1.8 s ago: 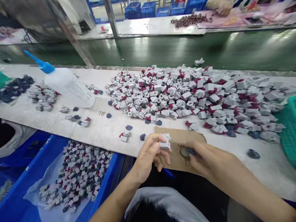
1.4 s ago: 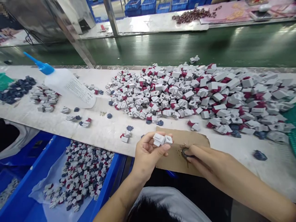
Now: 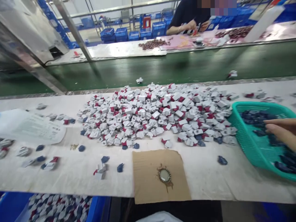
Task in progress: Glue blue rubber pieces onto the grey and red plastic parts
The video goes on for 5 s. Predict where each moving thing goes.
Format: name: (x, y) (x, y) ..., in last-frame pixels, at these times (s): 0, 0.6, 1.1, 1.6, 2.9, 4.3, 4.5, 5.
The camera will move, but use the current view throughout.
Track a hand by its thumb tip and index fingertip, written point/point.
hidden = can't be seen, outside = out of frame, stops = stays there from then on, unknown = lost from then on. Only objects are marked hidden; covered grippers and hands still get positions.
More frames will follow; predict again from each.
grey and red plastic part: (140, 80) (140, 80) (129, 68) (126, 179) (152, 190) hidden hidden hidden
blue rubber piece: hidden hidden (246, 123) (202, 180) (161, 196) hidden hidden hidden
grey and red plastic part: (233, 74) (233, 74) (233, 74) (233, 74) (233, 74) (233, 74) (233, 74) (178, 68)

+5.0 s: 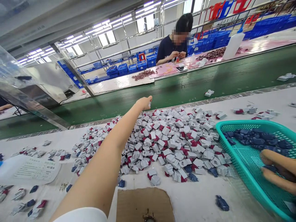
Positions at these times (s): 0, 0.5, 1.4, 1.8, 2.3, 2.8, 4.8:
grey and red plastic part: (149, 105) (140, 155) (140, 219) (141, 217) outside outside hidden
left hand: (152, 107)/(152, 102) (127, 182)/(131, 157) outside outside/(124, 220) outside outside (115, 117)/(115, 111)

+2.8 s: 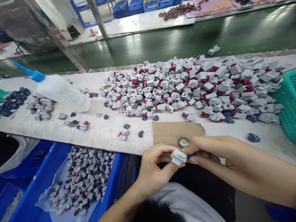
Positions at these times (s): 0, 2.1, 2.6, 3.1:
grey and red plastic part: (214, 50) (214, 50) (179, 37) (178, 32)
left hand: (186, 164)/(182, 154) (164, 38)/(157, 36) (173, 49)/(170, 48) (156, 64)/(150, 64)

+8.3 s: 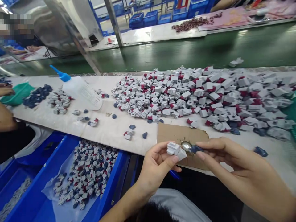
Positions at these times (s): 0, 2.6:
grey and red plastic part: (237, 62) (187, 63)
left hand: (181, 156)/(176, 143) (191, 62)/(192, 60)

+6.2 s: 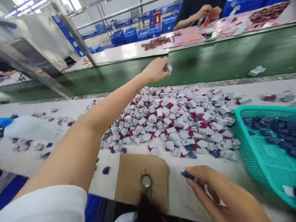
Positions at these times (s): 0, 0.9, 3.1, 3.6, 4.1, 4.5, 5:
grey and red plastic part: (168, 68) (129, 174) hidden hidden hidden hidden hidden
blue rubber piece: (188, 176) (139, 187) hidden hidden hidden hidden hidden
grey and red plastic part: (257, 71) (257, 71) (257, 71) (257, 71) (179, 76) (129, 144) (138, 164)
blue rubber piece: hidden hidden hidden hidden (242, 175) (155, 186) (141, 188)
left hand: (167, 76)/(167, 70) (113, 193)/(119, 175) unknown
right hand: (186, 186)/(180, 181) (137, 187)/(141, 185) outside/(291, 168) unknown

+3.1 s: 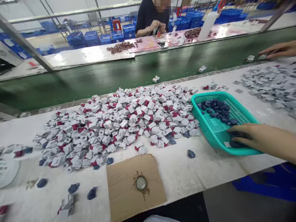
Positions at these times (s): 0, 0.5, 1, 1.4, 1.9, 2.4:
grey and red plastic part: (156, 79) (156, 79) (157, 73) (109, 182) (113, 202) outside
blue rubber piece: hidden hidden (207, 145) (151, 184) (137, 193) (134, 202)

